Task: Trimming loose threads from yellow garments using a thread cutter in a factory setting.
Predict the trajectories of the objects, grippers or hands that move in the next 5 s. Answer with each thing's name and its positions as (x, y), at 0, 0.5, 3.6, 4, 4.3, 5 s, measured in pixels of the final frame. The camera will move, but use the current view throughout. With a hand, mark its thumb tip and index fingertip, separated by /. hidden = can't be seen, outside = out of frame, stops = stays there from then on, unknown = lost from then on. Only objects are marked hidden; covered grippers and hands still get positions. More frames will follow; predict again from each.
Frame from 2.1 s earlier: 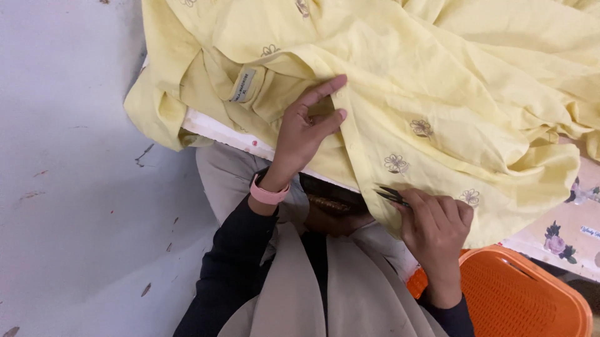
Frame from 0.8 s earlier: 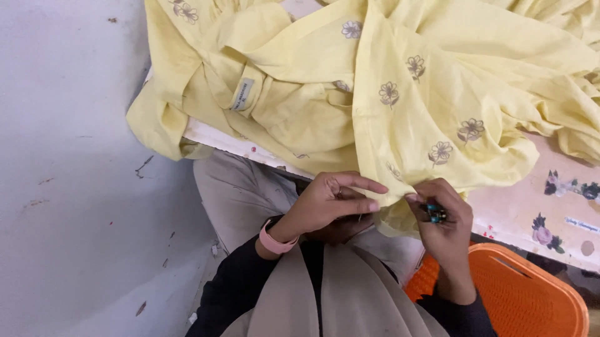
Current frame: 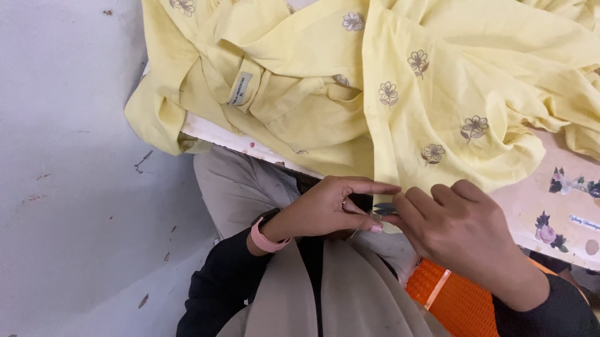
yellow embroidered shirt: (394, 103) (406, 102) (417, 113) (413, 118) (404, 113) (411, 106)
teal and black thread cutter: (388, 209) (419, 211) hidden (459, 165) (570, 136) (427, 169)
left hand: (379, 228)/(399, 188) (377, 224)/(393, 175) (337, 152)/(336, 113) (353, 165)/(359, 141) (300, 144)/(287, 148) (362, 168)/(329, 168)
right hand: (391, 205)/(410, 206) (411, 206)/(403, 201) (575, 158)/outside (426, 159)/(427, 149) (513, 118)/(524, 114) (405, 169)/(423, 154)

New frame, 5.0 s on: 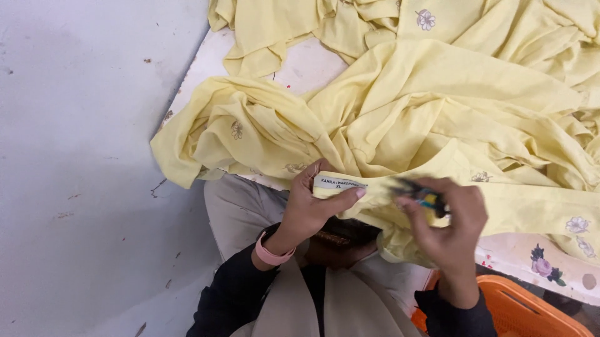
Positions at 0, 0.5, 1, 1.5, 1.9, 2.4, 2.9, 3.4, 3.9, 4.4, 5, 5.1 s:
yellow embroidered shirt: (403, 140) (399, 136) (396, 138) (396, 137) (394, 136) (391, 135) (392, 137) (392, 138) (388, 137) (394, 136) stops
teal and black thread cutter: (421, 196) (402, 199) (383, 227) (378, 228) (397, 210) (391, 207) (395, 210) (404, 217) (428, 223) (402, 227) (417, 244) (414, 245)
left hand: (362, 193)/(333, 192) (361, 199)/(336, 198) (365, 205)/(342, 201) (365, 207)/(368, 186) (361, 200)/(357, 184) (363, 202)/(355, 186) (362, 203)/(350, 193) (374, 217)/(371, 193) (370, 216)/(374, 189) (371, 216)/(367, 194) (338, 209)/(351, 226) (332, 217)/(351, 234)
right hand: (401, 196)/(417, 183) (383, 198)/(395, 187) (386, 210)/(378, 197) (388, 210)/(386, 202) (388, 206)/(404, 202) (381, 204)/(401, 200) (383, 209)/(404, 203) (401, 201)/(384, 201) (409, 204)/(409, 203) (406, 226)/(396, 206) (406, 214)/(408, 217) (394, 224)/(405, 215)

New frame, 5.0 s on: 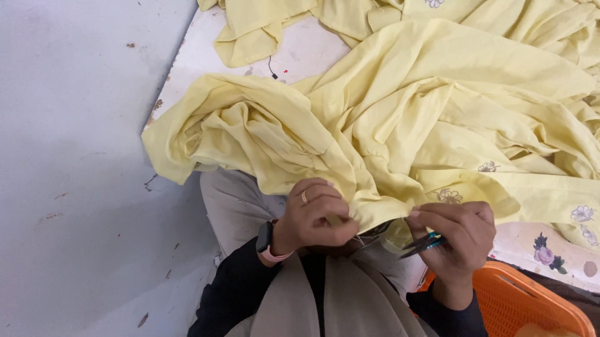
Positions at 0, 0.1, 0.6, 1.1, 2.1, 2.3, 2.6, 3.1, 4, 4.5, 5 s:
teal and black thread cutter: (424, 243) (421, 244) (421, 239) (460, 229) (430, 226) (427, 219) (449, 216) (412, 233) (408, 230) (449, 216) (414, 208)
left hand: (341, 207)/(355, 226) (335, 215)/(355, 234) (341, 212)/(352, 228) (378, 220)/(387, 225) (375, 229)/(387, 232) (374, 218)/(368, 226) (360, 210)/(362, 226) (371, 212)/(369, 223) (370, 211)/(372, 219) (368, 213)/(382, 204) (381, 208)/(369, 195)
right hand: (412, 211)/(415, 215) (400, 221)/(412, 213) (402, 218)/(405, 209) (430, 225)/(448, 211) (418, 222)/(428, 220) (426, 217)/(425, 199) (457, 207)/(443, 191) (398, 230)/(419, 222) (396, 225)/(420, 219) (426, 211)/(424, 215) (398, 210)/(411, 196)

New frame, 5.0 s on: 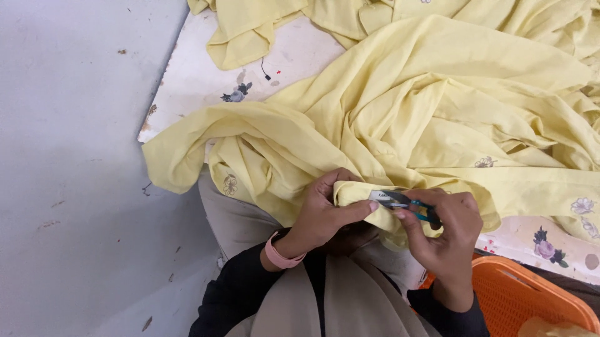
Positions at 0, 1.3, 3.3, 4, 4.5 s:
yellow embroidered shirt: (398, 126) (397, 144) (404, 150) stops
teal and black thread cutter: (408, 204) (443, 223) (545, 270) (493, 91) (390, 173)
left hand: (375, 205)/(363, 192) (243, 247)/(255, 245) (361, 225)/(354, 228) (240, 111)/(223, 72) (361, 161)/(358, 160)
right hand: (392, 206)/(405, 192) (438, 213)/(443, 197) (578, 246)/(561, 247) (460, 106)/(500, 72) (378, 175)/(389, 155)

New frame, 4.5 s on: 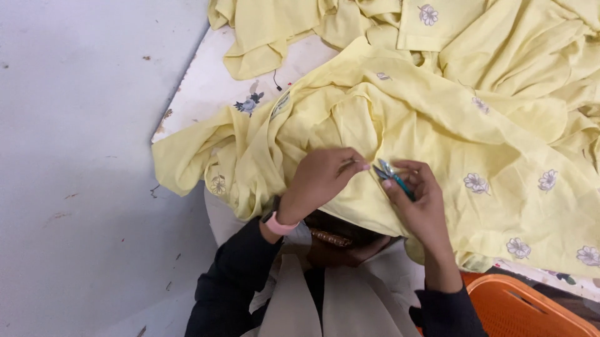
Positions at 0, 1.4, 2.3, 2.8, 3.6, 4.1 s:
teal and black thread cutter: (395, 180) (379, 186) (393, 184) (389, 192) stops
left hand: (367, 165)/(364, 165) (354, 164)/(351, 167) (374, 189)/(359, 174) (355, 165)/(353, 170) (355, 171)/(349, 168) (349, 175)/(352, 175)
right hand: (383, 181)/(394, 162) (365, 191)/(376, 177) (387, 182)/(395, 174) (374, 191)/(386, 182) stops

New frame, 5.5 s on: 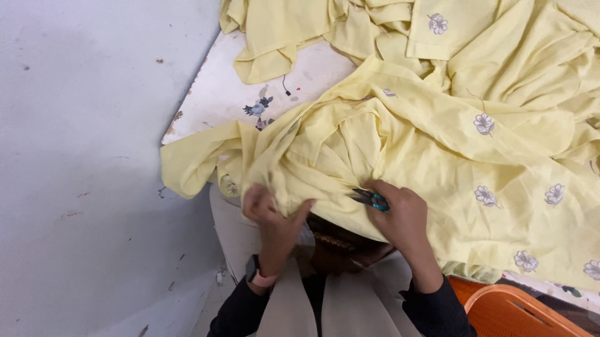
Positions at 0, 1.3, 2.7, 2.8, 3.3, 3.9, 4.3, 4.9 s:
yellow embroidered shirt: (412, 168) (410, 171) (396, 164) (418, 161) (402, 171) (392, 162) (417, 164) hidden
teal and black thread cutter: (372, 199) (375, 205) (384, 186) (375, 162) (339, 125) hidden hidden hidden
left hand: (312, 204)/(273, 194) (362, 146)/(353, 116) (324, 110)/(329, 100) (316, 105)/(318, 93) (305, 103)/(299, 84) (255, 180)/(249, 163) (222, 116)/(211, 91) (326, 126)/(323, 82)
right hand: (367, 202)/(366, 186) (371, 206)/(368, 191) (362, 188)/(375, 163) (357, 163)/(371, 148) (333, 130)/(344, 122) (544, 169)/(567, 155) unknown

